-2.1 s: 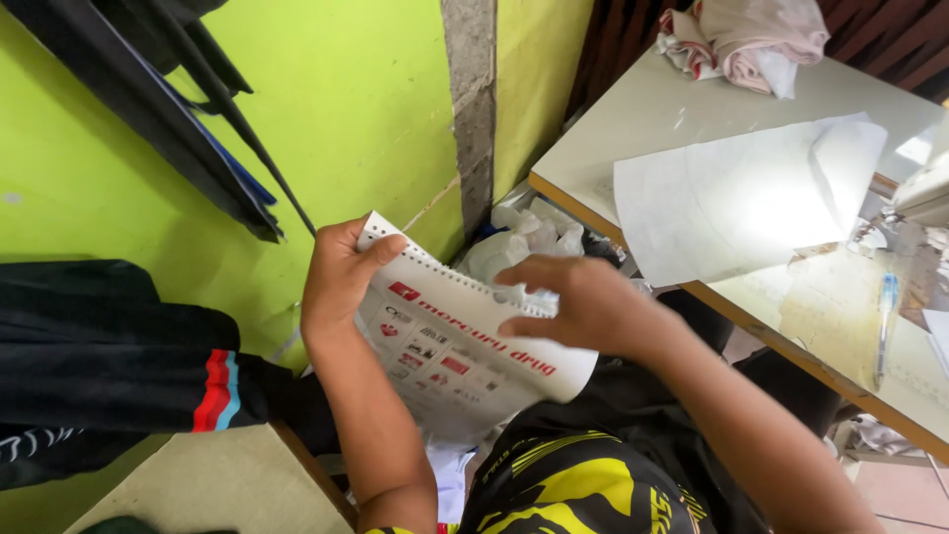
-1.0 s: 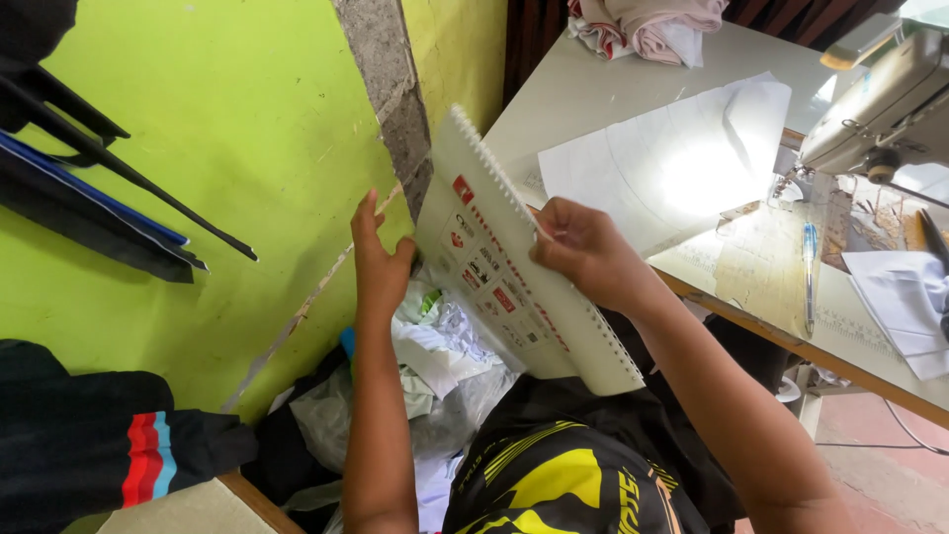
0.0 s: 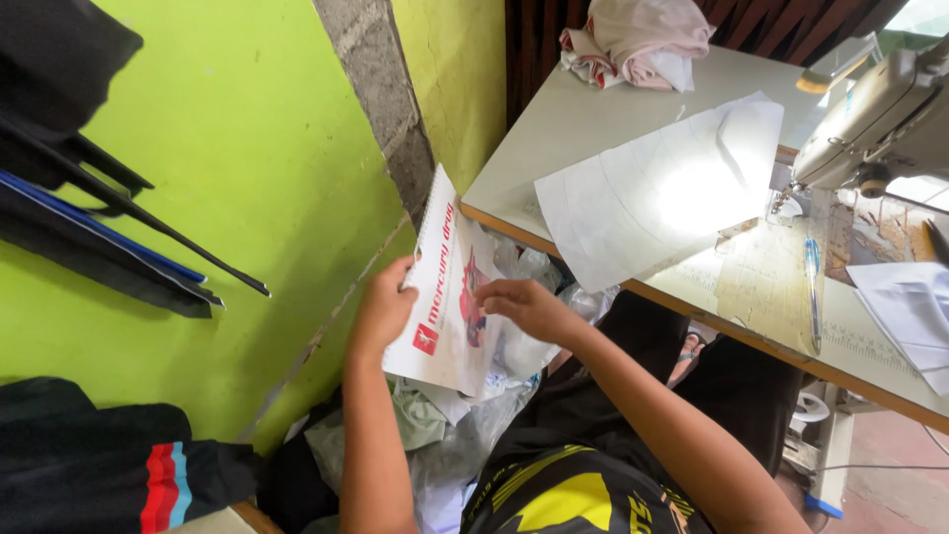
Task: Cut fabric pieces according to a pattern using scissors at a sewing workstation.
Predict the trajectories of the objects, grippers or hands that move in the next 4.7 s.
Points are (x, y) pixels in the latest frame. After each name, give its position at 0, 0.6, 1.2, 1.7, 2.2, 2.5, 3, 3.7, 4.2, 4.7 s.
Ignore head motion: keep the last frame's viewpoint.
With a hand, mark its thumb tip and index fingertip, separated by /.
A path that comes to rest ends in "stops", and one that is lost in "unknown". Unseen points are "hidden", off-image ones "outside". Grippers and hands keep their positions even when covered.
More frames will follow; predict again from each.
Mercury Drug spiral calendar: (449, 289) (395, 285) (387, 310) (451, 379) (481, 334) (494, 336) (487, 264) (506, 278) hidden hidden
black tailor's scissors: (939, 242) (939, 242) (939, 242) (939, 242) (939, 242) (939, 242) (939, 242) (939, 242) (939, 242) outside
left hand: (413, 298)/(419, 259) (328, 274)/(366, 251) (271, 303)/(295, 279) (408, 341)/(426, 323) (475, 352)/(474, 315) (483, 331)/(487, 324) (472, 226)/(457, 213) (479, 354)/(468, 335) (661, 213)/(654, 187) (644, 235)/(633, 196)
right hand: (483, 303)/(472, 296) (517, 310)/(510, 301) (514, 323)/(514, 299) (488, 360)/(487, 348) (502, 294)/(504, 285) (526, 303)/(529, 274) (625, 322)/(634, 313) (677, 346)/(669, 329) (927, 340)/(924, 329) outside

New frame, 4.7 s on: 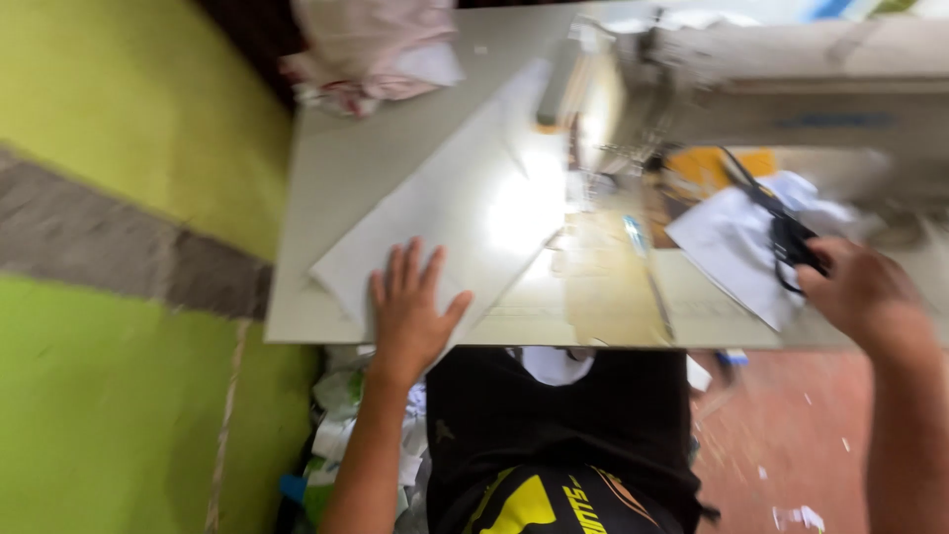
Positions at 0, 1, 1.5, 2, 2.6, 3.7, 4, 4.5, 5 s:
black tailor's scissors: (780, 225) (519, 407) (509, 401) (507, 399) (501, 391) (481, 368) (481, 362) (475, 356) (475, 350)
large white marked fabric sheet: (452, 223) (453, 227) (453, 230) (455, 230) (458, 233) (482, 243) (481, 239) (485, 227) (482, 219)
left hand: (468, 292)/(441, 247) (431, 305)/(398, 264) (432, 308)/(398, 267) (430, 308)/(398, 267) (409, 307)/(405, 273) (406, 283)/(386, 243) (403, 283)/(394, 246) (403, 284)/(392, 247) (397, 287)/(379, 252)
right hand: (805, 274)/(804, 254) (544, 443)/(568, 459) (531, 439)/(553, 448) (528, 437)/(552, 445) (513, 423)/(535, 433) (494, 394)/(514, 407) (496, 391)/(519, 399) (486, 386)/(513, 395) (486, 369)/(509, 384)

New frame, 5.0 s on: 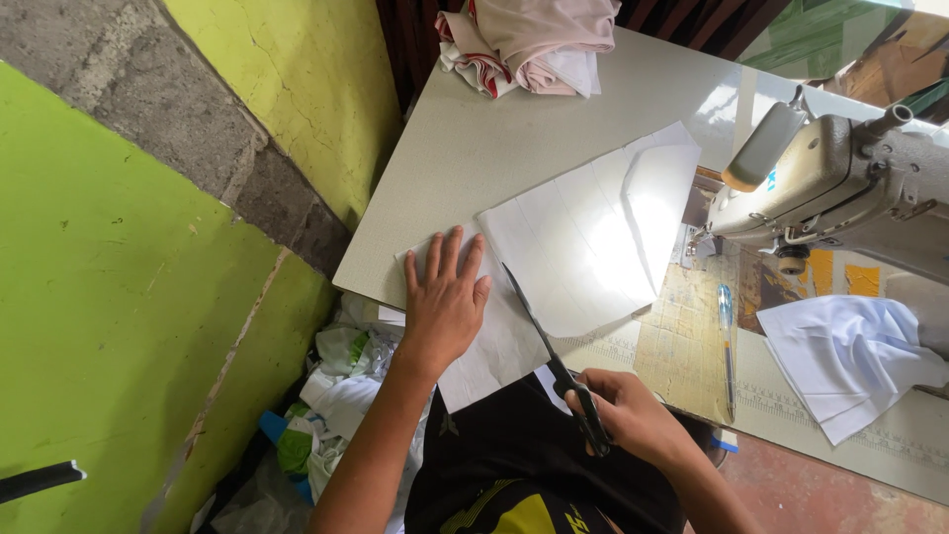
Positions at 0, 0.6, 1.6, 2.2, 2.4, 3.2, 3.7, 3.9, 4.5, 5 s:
black tailor's scissors: (559, 371) (557, 348) (542, 321) (536, 314) (535, 312) (821, 517) outside outside (671, 456) (655, 487)
large white marked fabric sheet: (586, 240) (586, 230) (586, 220) (586, 220) (586, 220) (586, 220) (586, 220) (577, 220) (485, 246) (528, 271)
wide white fabric piece: (477, 341) (481, 338) (482, 342) (481, 341) (479, 340) (680, 495) (832, 332) (820, 331) stops
left hand: (488, 279)/(479, 238) (487, 280)/(473, 239) (488, 284)/(474, 243) (489, 286)/(473, 245) (489, 286)/(473, 246) (675, 403)/(678, 389) (781, 359)/(810, 342) (573, 269)/(603, 265) (583, 293)/(540, 280) (596, 297)/(597, 256)
right hand: (563, 392)/(578, 414) (555, 373)/(567, 392) (543, 343)/(555, 359) (531, 335)/(547, 351) (531, 334)/(546, 350) outside outside outside (688, 507)/(669, 516) outside

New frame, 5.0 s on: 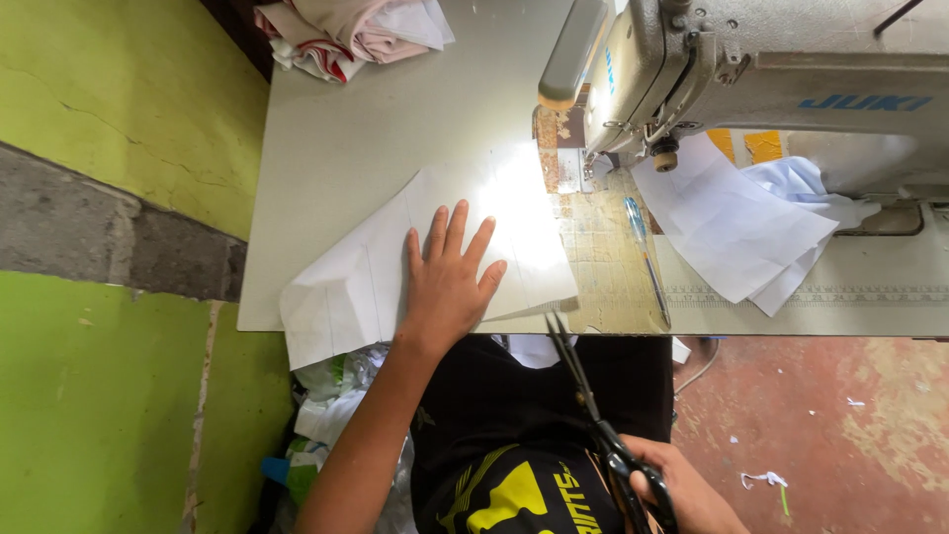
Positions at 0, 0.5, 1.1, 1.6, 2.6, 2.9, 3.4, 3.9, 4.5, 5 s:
black tailor's scissors: (602, 430) (572, 403) (569, 401) (570, 401) (563, 387) (559, 375) (554, 364) (548, 336) (543, 290) (566, 381)
large white marked fabric sheet: (437, 255) (442, 264) (444, 266) (443, 271) (442, 281) (445, 291) (444, 304) (433, 322) (422, 322) (418, 271)
left hand: (501, 263)/(491, 220) (513, 277)/(490, 224) (515, 280)/(493, 226) (500, 273)/(488, 224) (499, 276)/(485, 229) (505, 287)/(491, 240) (509, 301)/(495, 251) (513, 314)/(501, 264) (513, 318)/(502, 269) (476, 261)/(469, 217)
right hand: (632, 474)/(599, 479) (572, 448)/(603, 462) (566, 447)/(591, 462) (567, 445)/(591, 461) (561, 428)/(587, 449) (556, 412)/(574, 429) (554, 397)/(568, 419) (546, 364)/(559, 389) (542, 314)/(550, 341) (571, 432)/(595, 443)

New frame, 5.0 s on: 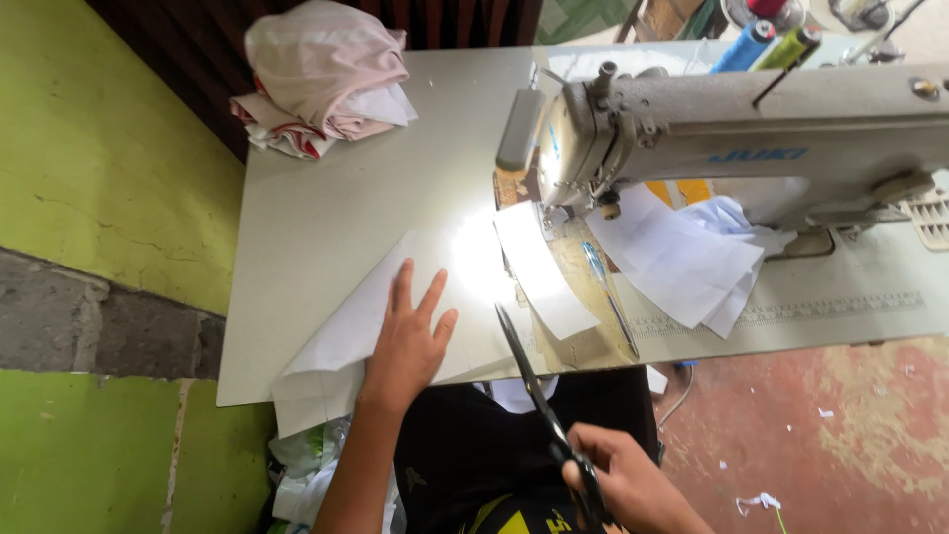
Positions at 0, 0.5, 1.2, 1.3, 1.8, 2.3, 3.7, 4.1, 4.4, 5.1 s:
black tailor's scissors: (549, 418) (540, 460) (524, 446) (524, 445) (524, 445) (513, 421) (486, 377) (487, 373) (491, 369) (483, 370)
large white marked fabric sheet: (397, 326) (401, 325) (391, 330) (390, 330) (389, 331) (381, 343) (378, 383) (375, 384) (378, 378) (385, 391)
left hand: (453, 312)/(442, 271) (458, 303)/(438, 263) (461, 308)/(435, 265) (460, 309)/(435, 266) (440, 303)/(422, 265) (446, 315)/(428, 275) (459, 348)/(441, 305) (458, 347)/(439, 305) (460, 340)/(437, 293) (465, 340)/(439, 299)
right hand: (559, 468)/(583, 476) (549, 507)/(579, 515) (520, 485)/(559, 495) (522, 486)/(559, 496) (523, 484)/(556, 496) (512, 457)/(540, 472) (483, 402)/(498, 418) (483, 398)/(500, 415) (487, 395)/(500, 385) (485, 399)/(501, 437)

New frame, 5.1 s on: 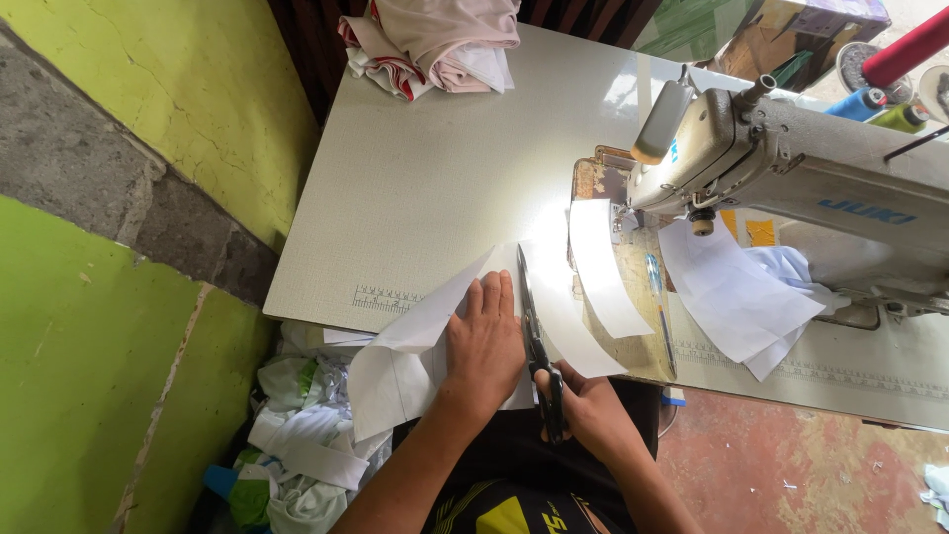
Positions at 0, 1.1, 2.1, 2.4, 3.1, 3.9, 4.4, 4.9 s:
black tailor's scissors: (537, 349) (635, 429) (622, 449) (604, 436) (582, 401) (586, 402) (669, 474) (672, 512)
large white marked fabric sheet: (433, 344) (409, 192) (516, 215) stops
curved white fabric strip: (562, 314) (535, 317) (469, 323) (465, 248) (463, 244) (468, 256) (559, 302) (705, 273)
left hand: (518, 316)/(503, 270) (518, 278)/(496, 239) (515, 332)/(528, 322) (509, 323)/(510, 302) (506, 321)/(502, 295) (512, 337)/(500, 301) (472, 374)/(472, 346) (627, 360)/(673, 334)
right hand: (536, 376)/(537, 417) (661, 499)/(645, 499) (635, 490)/(652, 503) (616, 474)/(632, 483) (588, 443)/(618, 447) (588, 442)/(618, 449) outside outside

